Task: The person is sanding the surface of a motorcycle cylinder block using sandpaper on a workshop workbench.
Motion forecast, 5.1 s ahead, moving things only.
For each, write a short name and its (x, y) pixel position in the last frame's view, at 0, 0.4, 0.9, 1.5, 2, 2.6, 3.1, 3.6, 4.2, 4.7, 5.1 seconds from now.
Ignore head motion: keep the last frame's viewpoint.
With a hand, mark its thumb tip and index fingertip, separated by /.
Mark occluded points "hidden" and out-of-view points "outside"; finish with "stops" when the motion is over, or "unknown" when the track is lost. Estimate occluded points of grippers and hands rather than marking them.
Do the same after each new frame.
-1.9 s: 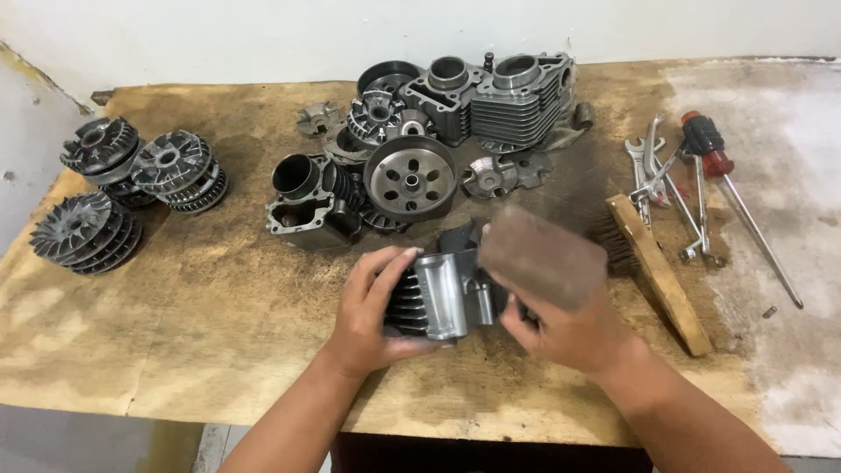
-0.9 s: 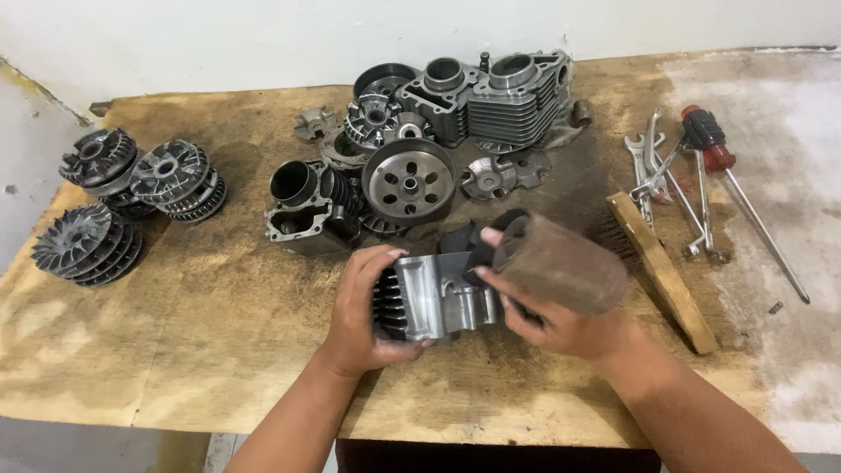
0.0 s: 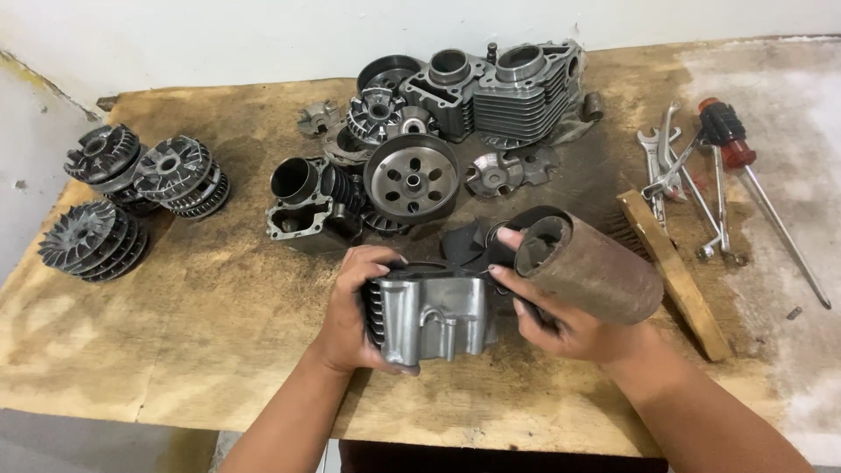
silver finned cylinder block: (428, 313) (427, 313) (431, 318) (445, 295) (439, 291) (448, 290) (462, 321) (460, 309) (429, 305) (430, 310) (431, 314)
brown sandpaper roll: (585, 268) (573, 280) (554, 288) (551, 278) (486, 256) (590, 226) (581, 187) (601, 181) (616, 224) (610, 253) (605, 260)
left hand: (423, 370)/(388, 271) (423, 369)/(397, 267) (452, 353)/(417, 267) (459, 338)/(418, 234) (462, 330)/(414, 242) (459, 336)/(422, 245) (448, 356)/(437, 272) (455, 352)/(430, 280) (436, 344)/(404, 273) (435, 352)/(406, 281) (434, 365)/(412, 288)
right hand: (517, 295)/(490, 275) (511, 309)/(483, 280) (487, 302)/(459, 279) (517, 318)/(513, 316) (498, 325)/(480, 282) (528, 292)/(493, 239) (515, 240)/(503, 210) (527, 225)/(514, 198) (525, 279)/(507, 249) (517, 290)/(498, 271) (524, 287)/(496, 277)

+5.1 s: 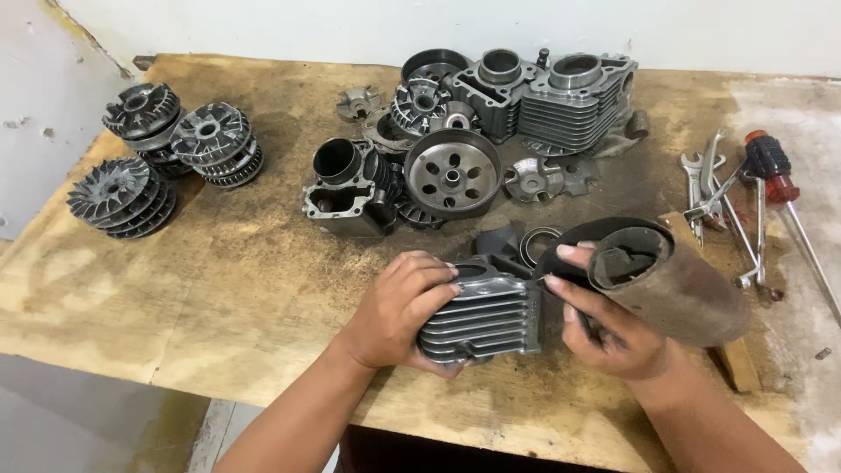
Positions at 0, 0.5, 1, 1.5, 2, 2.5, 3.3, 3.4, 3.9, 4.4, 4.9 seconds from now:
silver finned cylinder block: (476, 315) (474, 307) (477, 298) (480, 293) (479, 296) (479, 293) (492, 325) (489, 318) (459, 273) (471, 278) (451, 267)
brown sandpaper roll: (662, 282) (651, 293) (595, 296) (637, 271) (628, 275) (607, 290) (665, 295) (676, 285) (626, 260) (640, 256) (640, 255)
left hand: (472, 367)/(461, 287) (475, 346)/(455, 275) (482, 340)/(457, 262) (479, 335)/(455, 258) (478, 334)/(454, 259) (481, 330)/(454, 256) (483, 379)/(483, 326) (485, 365)/(488, 331) (435, 323)/(461, 303) (451, 317)/(471, 312) (430, 311)/(452, 289)
right hand: (570, 299)/(544, 286) (558, 299)/(554, 284) (539, 293)/(542, 256) (573, 283)/(567, 261) (549, 292)/(548, 275) (550, 291)/(547, 273) (585, 315)/(584, 293) (591, 292)/(583, 288) (568, 276)/(542, 254) (576, 282)/(558, 256) (577, 278)/(559, 258)

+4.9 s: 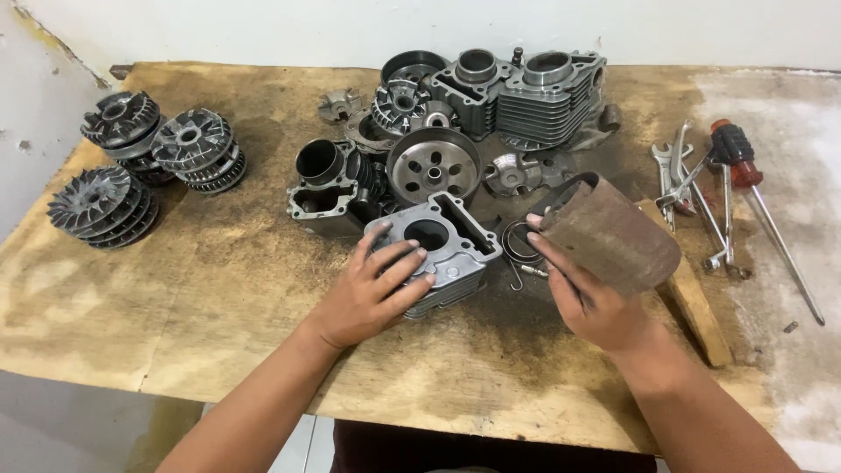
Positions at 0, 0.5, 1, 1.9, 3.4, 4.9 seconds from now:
silver finned cylinder block: (432, 256) (437, 264) (430, 266) (417, 272) (421, 271) (415, 279)
brown sandpaper roll: (608, 235) (594, 237) (575, 240) (486, 288) (527, 211) (446, 211)
left hand: (414, 300)/(434, 278) (424, 308)/(433, 300) (419, 339)/(427, 307) (422, 337)/(408, 251) (413, 348)/(406, 246) (379, 270)/(386, 231)
right hand: (552, 261)/(534, 242) (541, 267)/(523, 245) (533, 273)/(511, 257) (474, 316)/(454, 290) (466, 259)/(450, 233) (435, 294)/(419, 239)

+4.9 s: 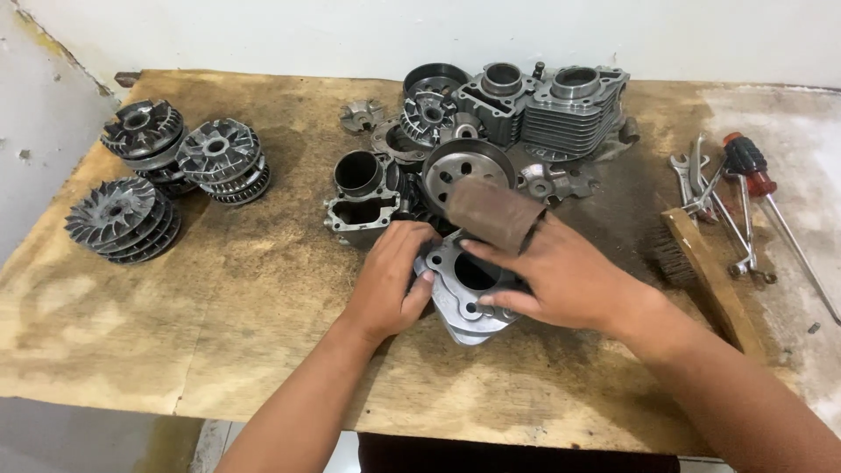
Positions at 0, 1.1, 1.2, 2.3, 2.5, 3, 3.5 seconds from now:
brown sandpaper roll: (495, 217) (502, 251) (515, 255) (593, 253) (596, 258) (597, 255) (546, 191)
left hand: (433, 277)/(439, 237) (415, 260)/(430, 234) stops
right hand: (485, 300)/(466, 245) (498, 349)/(466, 293) (501, 355)/(470, 297) (558, 343)/(541, 292) (552, 356)/(531, 296) (554, 352)/(534, 293) (516, 282)/(500, 231)

